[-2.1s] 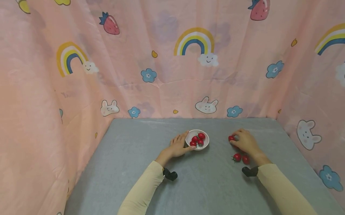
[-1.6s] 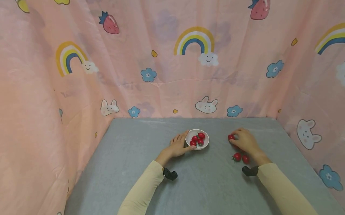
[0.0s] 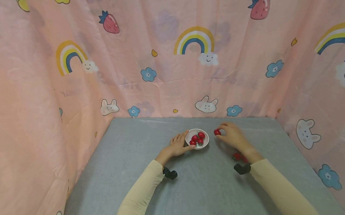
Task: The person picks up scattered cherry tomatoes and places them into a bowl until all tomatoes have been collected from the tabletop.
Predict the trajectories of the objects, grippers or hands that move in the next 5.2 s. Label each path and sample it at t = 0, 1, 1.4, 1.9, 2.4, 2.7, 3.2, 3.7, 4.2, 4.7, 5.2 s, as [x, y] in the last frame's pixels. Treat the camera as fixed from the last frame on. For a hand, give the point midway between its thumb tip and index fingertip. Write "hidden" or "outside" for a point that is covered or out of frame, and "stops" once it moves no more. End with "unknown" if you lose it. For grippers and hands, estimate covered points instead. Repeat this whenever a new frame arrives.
red cherry tomato: [217, 133] [205, 132] [202, 132] [198, 132] [190, 138] stops
right hand: [221, 133] [209, 132] [205, 132] [202, 132] [201, 129] [205, 129] [213, 129] [226, 132] [237, 139] [240, 143] [241, 144]

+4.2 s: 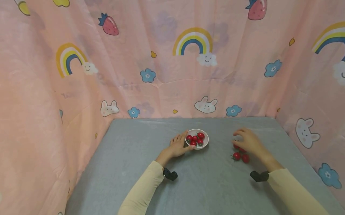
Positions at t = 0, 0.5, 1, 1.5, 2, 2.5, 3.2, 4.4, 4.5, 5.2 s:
red cherry tomato: [236, 146] [236, 146] [237, 144] [236, 144] [234, 142] [226, 138] [213, 135] [205, 138] stops
right hand: [237, 138] [240, 143] [240, 144] [240, 144] [238, 143] [230, 139] [216, 136] [209, 137] [209, 137] [217, 135]

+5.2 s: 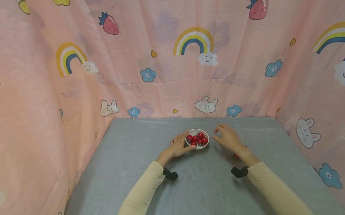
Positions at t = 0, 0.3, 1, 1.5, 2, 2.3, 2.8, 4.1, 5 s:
red cherry tomato: [243, 149] [243, 149] [243, 149] [243, 149] [243, 148] [243, 148] [242, 148] [227, 138] [203, 129]
right hand: [218, 135] [224, 136] [241, 142] [246, 146] [246, 148] [245, 148] [245, 148] [230, 139] [207, 130]

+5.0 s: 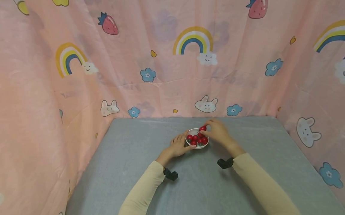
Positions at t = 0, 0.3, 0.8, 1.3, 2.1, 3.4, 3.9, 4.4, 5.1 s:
red cherry tomato: [203, 129] [198, 129] [195, 129] [195, 131] stops
red cherry tomato: [238, 155] [238, 155] [238, 155] [238, 155] [238, 155] [238, 155] [237, 155] [237, 154] [221, 141]
right hand: [207, 129] [202, 130] [199, 130] [199, 128] [204, 127] [236, 146] [241, 154] [240, 155] [224, 142]

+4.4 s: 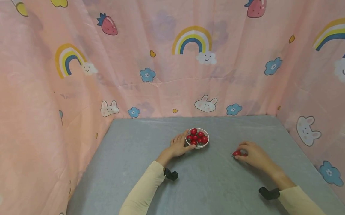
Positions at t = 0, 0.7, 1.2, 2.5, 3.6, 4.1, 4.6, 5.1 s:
red cherry tomato: [237, 153] [220, 141] [208, 135] [197, 137] stops
right hand: [240, 154] [224, 142] [211, 136] [201, 131] [227, 138] [241, 146] [246, 152] [248, 158]

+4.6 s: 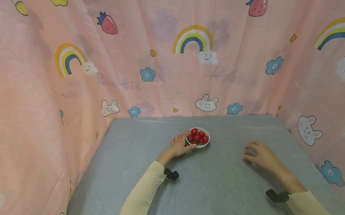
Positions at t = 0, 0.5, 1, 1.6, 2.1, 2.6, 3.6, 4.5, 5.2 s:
red cherry tomato: [247, 158] [247, 157] [246, 155] [235, 149] [223, 141] [212, 137] [204, 136] stops
right hand: [247, 152] [249, 157] [248, 156] [237, 150] [226, 142] [215, 138] [205, 137] [205, 134] [203, 131]

